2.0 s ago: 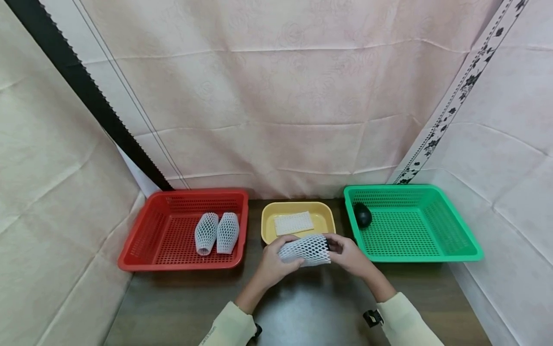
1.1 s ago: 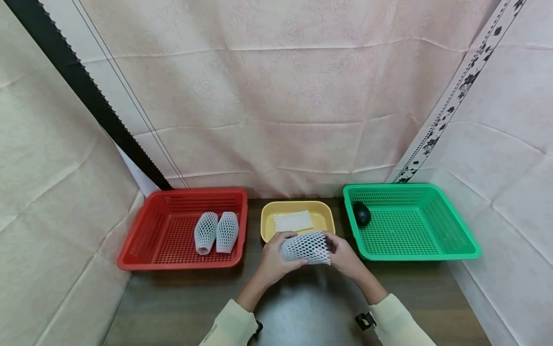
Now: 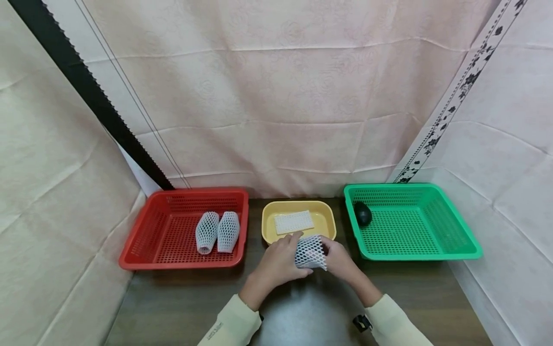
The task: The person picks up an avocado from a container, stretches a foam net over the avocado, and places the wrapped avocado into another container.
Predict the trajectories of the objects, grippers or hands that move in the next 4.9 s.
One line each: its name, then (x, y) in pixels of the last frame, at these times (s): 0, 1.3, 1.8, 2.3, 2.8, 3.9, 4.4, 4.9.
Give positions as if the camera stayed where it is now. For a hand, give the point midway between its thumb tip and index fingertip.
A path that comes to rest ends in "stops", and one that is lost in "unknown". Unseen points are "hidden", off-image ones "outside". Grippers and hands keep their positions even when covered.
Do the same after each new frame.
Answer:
avocado wrapped in white foam net: (308, 252) (248, 226) (218, 216) (192, 213) (181, 222) (186, 231) (185, 235) (184, 242)
left hand: (305, 251) (252, 220) (218, 211) (191, 213) (177, 223) (181, 228) (180, 222) (192, 212)
right hand: (308, 249) (281, 247) (254, 255) (244, 265) (240, 270) stops

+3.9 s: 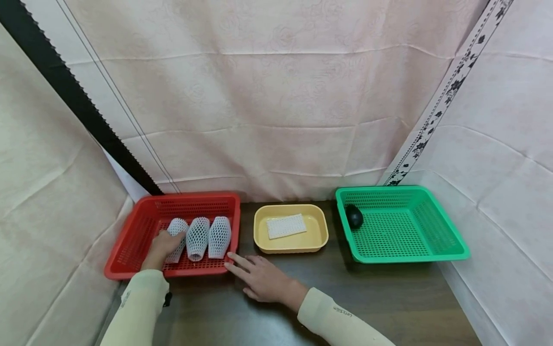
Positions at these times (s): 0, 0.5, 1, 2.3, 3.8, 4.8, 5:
left hand: (171, 233) (170, 227) (183, 216) (255, 238) (277, 250) stops
right hand: (233, 278) (232, 280) (232, 279) (294, 252) (344, 216) (355, 201) (355, 200)

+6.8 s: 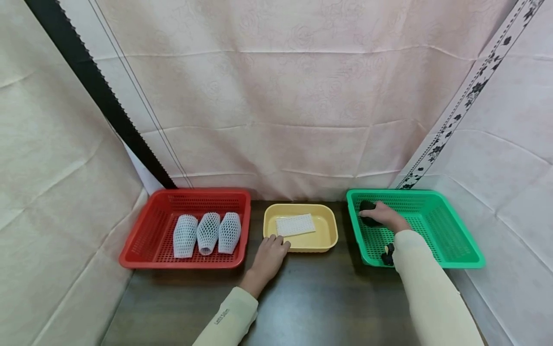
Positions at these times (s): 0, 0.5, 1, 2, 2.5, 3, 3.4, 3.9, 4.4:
dark green avocado: (368, 212) (371, 208) (367, 209) (337, 245) (328, 263) (321, 276) stops
right hand: (367, 208) (365, 206) (360, 209) (329, 242) (322, 263) (319, 276) (318, 279) (316, 278) (317, 274)

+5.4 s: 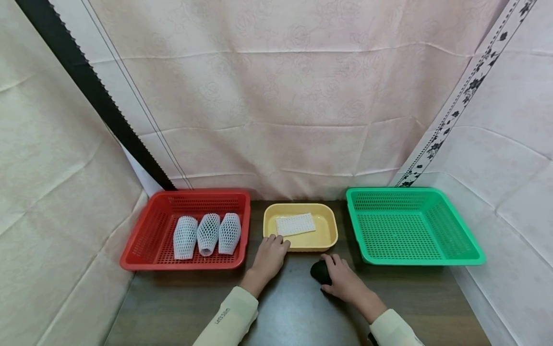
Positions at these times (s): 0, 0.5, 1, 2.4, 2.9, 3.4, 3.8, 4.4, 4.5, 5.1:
white foam net sleeve: (296, 225) (296, 225) (296, 225) (305, 220) (310, 223) (313, 231) (315, 233) (316, 235) (315, 238) (308, 241)
left hand: (283, 246) (293, 238) (295, 227) (294, 221) (300, 222) (303, 226) (305, 226) (310, 227) (308, 226) (299, 222)
right hand: (319, 272) (321, 261) (320, 243) (324, 228) (324, 225) (320, 228) (321, 232) (317, 232) (316, 235) (316, 251)

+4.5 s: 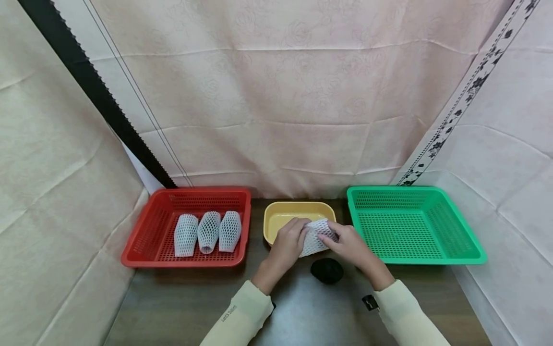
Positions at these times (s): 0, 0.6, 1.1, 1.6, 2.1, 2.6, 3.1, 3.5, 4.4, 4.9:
white foam net sleeve: (315, 237) (308, 240) (309, 247) (313, 244) (307, 244) (307, 244) (306, 241) (304, 239) (300, 240) (299, 241)
left hand: (309, 225) (299, 221) (303, 231) (307, 235) (298, 226) (299, 234) (307, 241) (302, 242) (296, 242) (295, 243)
right hand: (316, 234) (316, 250) (314, 245) (314, 240) (316, 252) (315, 244) (312, 244) (315, 242) (328, 265) (326, 266)

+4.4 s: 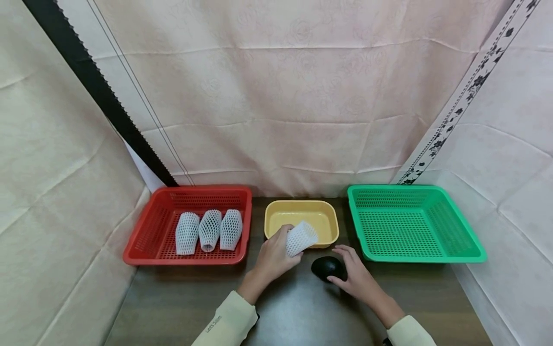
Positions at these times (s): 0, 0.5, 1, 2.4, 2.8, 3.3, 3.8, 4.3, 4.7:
dark green avocado: (328, 269) (328, 268) (327, 269) (337, 237) (329, 234) (319, 240) (313, 242) (309, 245) (308, 251)
white foam net sleeve: (301, 238) (300, 240) (300, 239) (299, 239) (300, 241) (300, 242) (300, 244) (298, 247) (299, 252)
left hand: (297, 241) (296, 241) (294, 241) (293, 241) (296, 243) (296, 243) (298, 244) (301, 246) (306, 252)
right hand: (329, 263) (326, 265) (326, 267) (334, 236) (327, 234) (315, 241) (310, 243) (305, 247) (303, 252)

